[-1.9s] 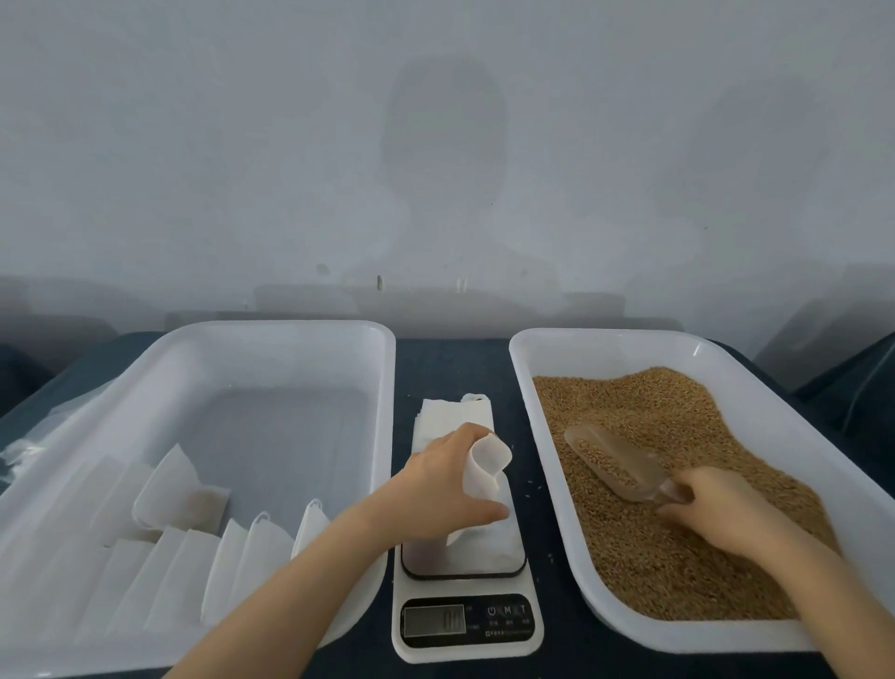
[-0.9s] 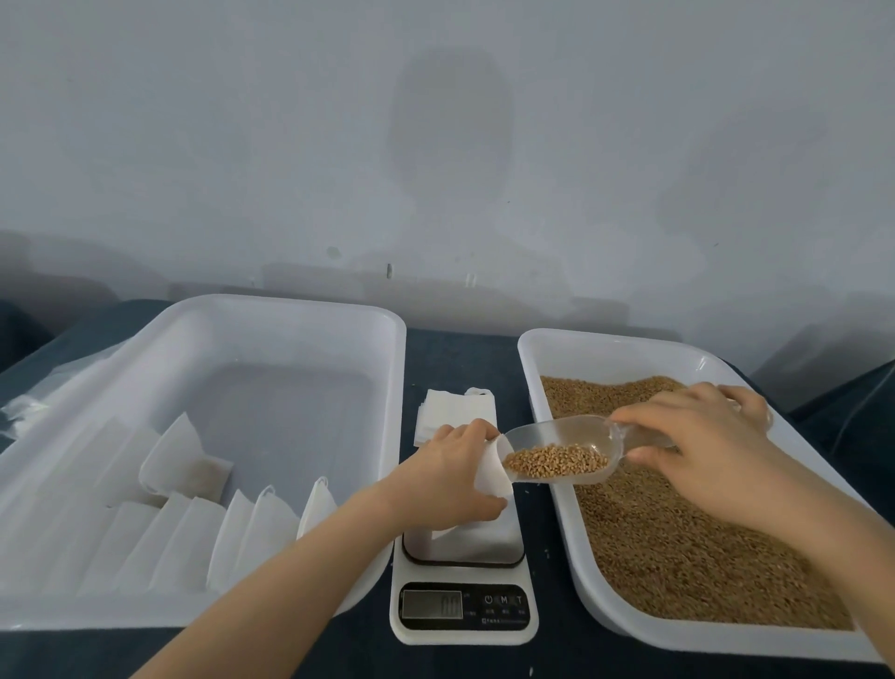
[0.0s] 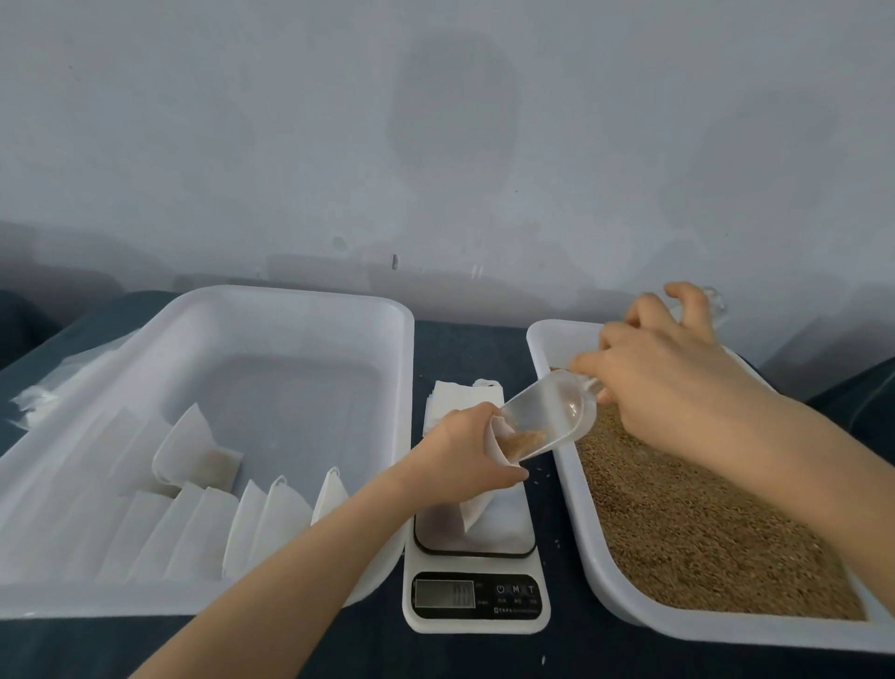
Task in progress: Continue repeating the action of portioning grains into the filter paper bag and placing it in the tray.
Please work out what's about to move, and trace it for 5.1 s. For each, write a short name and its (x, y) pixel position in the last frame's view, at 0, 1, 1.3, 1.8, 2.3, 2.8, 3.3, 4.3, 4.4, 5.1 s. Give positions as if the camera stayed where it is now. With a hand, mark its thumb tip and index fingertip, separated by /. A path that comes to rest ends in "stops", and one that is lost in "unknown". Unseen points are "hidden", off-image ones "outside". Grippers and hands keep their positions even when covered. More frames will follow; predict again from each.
clear plastic scoop: (562, 407) (636, 396) (629, 421) (602, 433) (610, 414) (610, 423) (576, 420) (619, 356) (619, 389) (606, 429)
right hand: (621, 376)/(573, 368) (647, 418)/(667, 419) (646, 428)/(661, 431) (608, 446)/(620, 441) (607, 438)/(631, 435) (634, 440)/(625, 405) (594, 407)/(582, 385) (640, 379)/(657, 382) (628, 414)/(636, 422) (621, 441)/(633, 458)

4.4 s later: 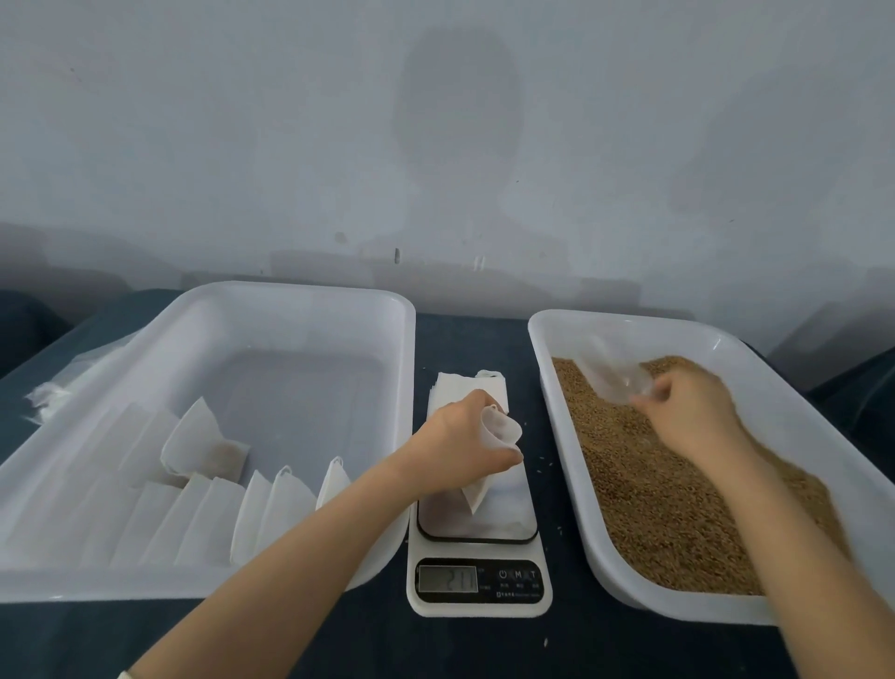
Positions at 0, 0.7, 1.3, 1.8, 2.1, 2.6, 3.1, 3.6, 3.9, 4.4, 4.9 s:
clear plastic scoop: (621, 377) (609, 417) (607, 419) (623, 428) stops
left hand: (520, 445)/(501, 408) (522, 446)/(504, 412) (523, 445)/(504, 411) (515, 455)/(502, 414) (477, 452)/(494, 413) (472, 438)/(448, 430) (474, 453)/(471, 431) (473, 452)/(472, 432) (473, 453)/(472, 433) (473, 451)/(471, 433) (479, 460)/(469, 459)
right hand: (630, 401)/(638, 409) (624, 429)/(636, 445) (622, 421)/(633, 405) (489, 447)/(490, 457) (496, 436)/(495, 437) (513, 415)/(508, 397) (507, 433)/(505, 419) (510, 434)/(507, 415) (511, 435)/(508, 416) (511, 436)/(508, 417) (500, 458)/(496, 437)

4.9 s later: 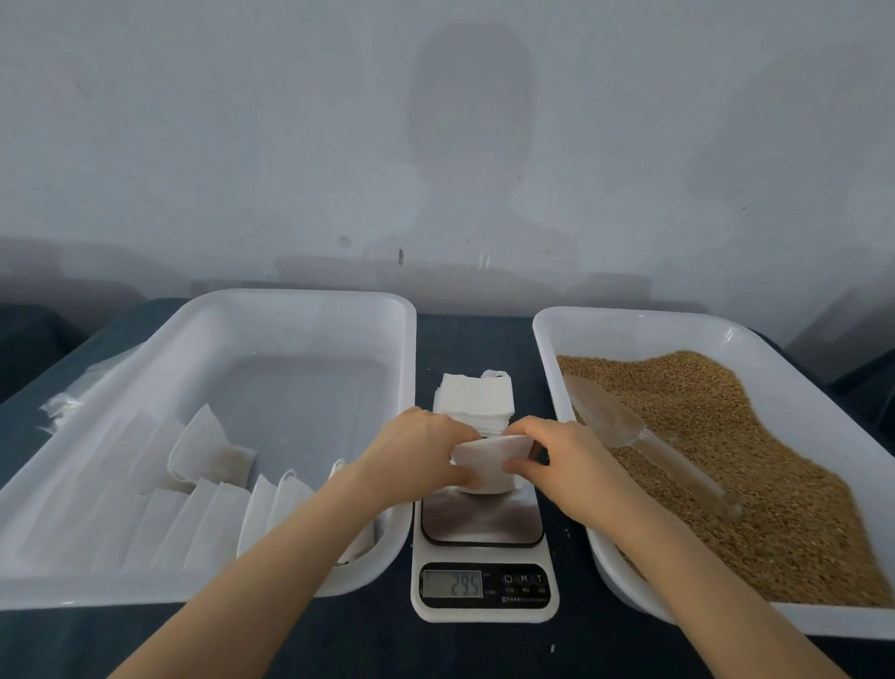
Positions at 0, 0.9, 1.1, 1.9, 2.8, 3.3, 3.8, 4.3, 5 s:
white filter paper bag: (488, 463) (446, 439) (303, 389) hidden (234, 455) stops
white filter paper bag: hidden (477, 397) (477, 397) (477, 397) (502, 386) (496, 458) (490, 456) (509, 398) (497, 406)
left hand: (481, 463)/(472, 462) (425, 411)/(393, 432) (279, 381)/(265, 405) (299, 384)/(301, 378) (478, 378)/(467, 396) (484, 432)/(502, 433) (483, 416)/(491, 431) (508, 418)/(499, 424) (503, 408)/(488, 420)
right hand: (503, 460)/(498, 439) (530, 410)/(515, 408) (531, 411)/(513, 411) (531, 411)/(513, 412) (535, 415)/(518, 413) (520, 416)/(509, 406) (506, 418)/(489, 415) (507, 403)/(507, 406) (508, 408)/(503, 405)

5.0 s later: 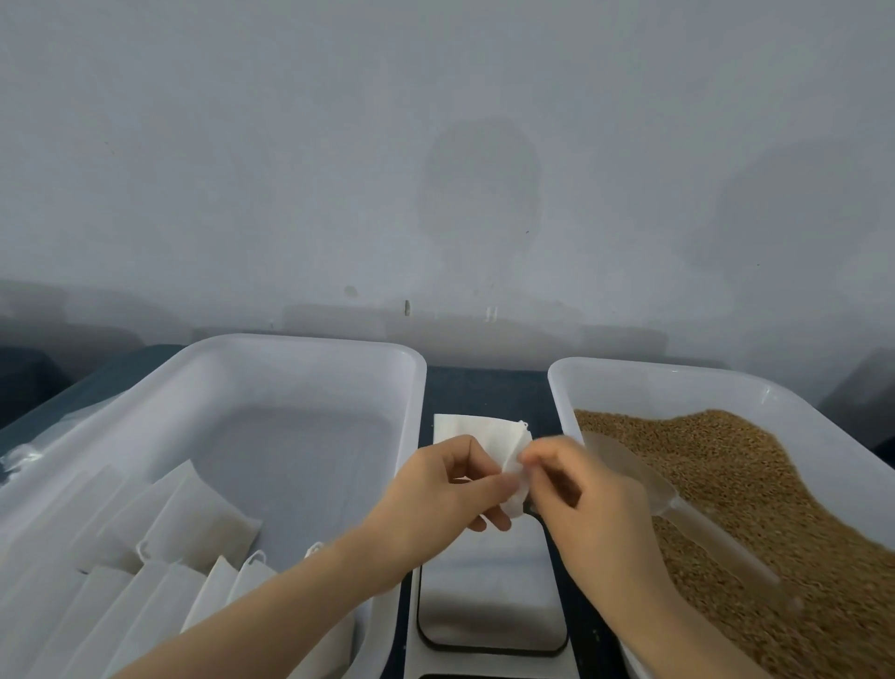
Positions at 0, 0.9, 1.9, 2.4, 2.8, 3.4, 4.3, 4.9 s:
clear plastic scoop: (654, 493) (654, 493) (647, 490) (684, 472) (639, 484) (652, 442) (649, 414) (630, 465)
white filter paper bag: (513, 473) (498, 449) (507, 499) (510, 508) (511, 511) stops
left hand: (516, 474)/(499, 488) (479, 435)/(454, 389) (538, 539)/(512, 470) stops
right hand: (522, 474)/(517, 470) (535, 451)/(528, 452) (658, 496)/(678, 513) (693, 509)/(730, 479) (627, 494)/(655, 494) (641, 473)/(663, 479) (696, 432)/(681, 402) (680, 440)/(648, 411)

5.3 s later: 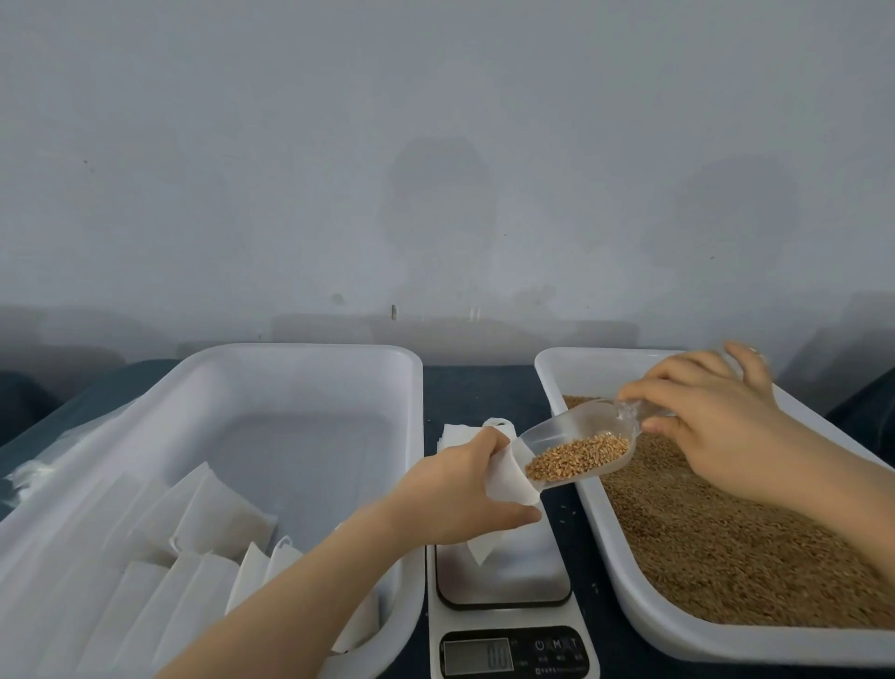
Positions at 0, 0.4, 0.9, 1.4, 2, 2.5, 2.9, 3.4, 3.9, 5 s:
clear plastic scoop: (601, 437) (596, 440) (585, 435) (558, 422) (599, 376) (665, 424) (672, 449) (634, 454) (613, 455) (630, 425)
right hand: (634, 411)/(606, 388) (625, 412)/(594, 385) (623, 394)/(591, 384) (640, 363)/(597, 378) (657, 364)/(635, 343) (680, 443)/(699, 441) (697, 485)/(701, 445) (637, 470)/(651, 457) (616, 466)/(634, 466) (662, 444)/(661, 432)

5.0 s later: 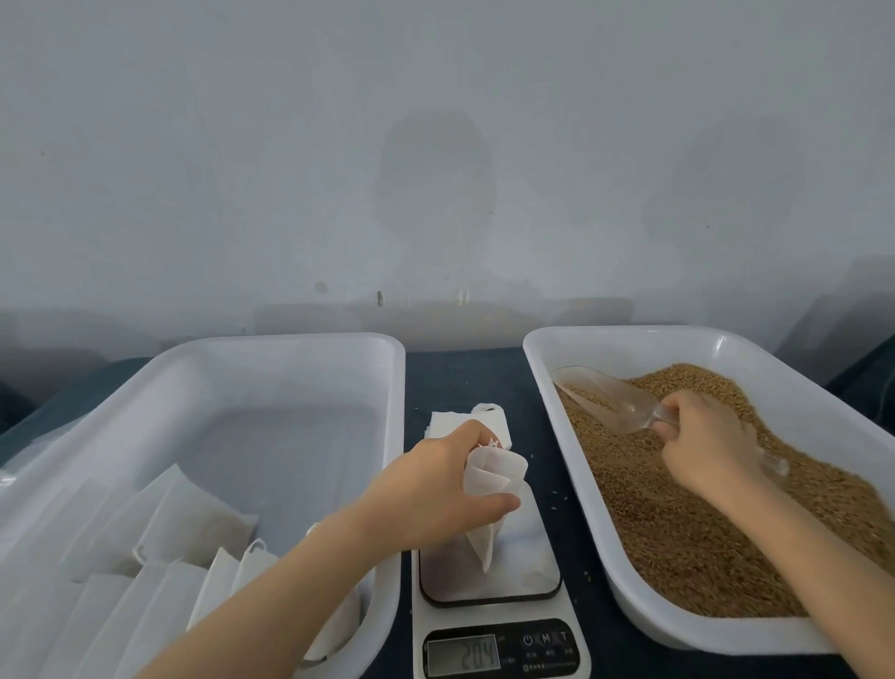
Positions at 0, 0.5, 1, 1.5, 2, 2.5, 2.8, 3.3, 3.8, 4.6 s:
clear plastic scoop: (622, 405) (583, 395) (581, 408) (576, 415) (566, 411) (564, 411) (565, 413) (563, 413) (573, 419) (664, 429)
right hand: (655, 424)/(654, 411) (628, 403)/(613, 371) (633, 398)/(612, 377) (633, 396)/(604, 370) (626, 383)/(585, 365) (622, 381)/(585, 364) (622, 383)/(585, 365) (624, 383)/(588, 361) (627, 403)/(597, 385) (701, 448)/(696, 428)

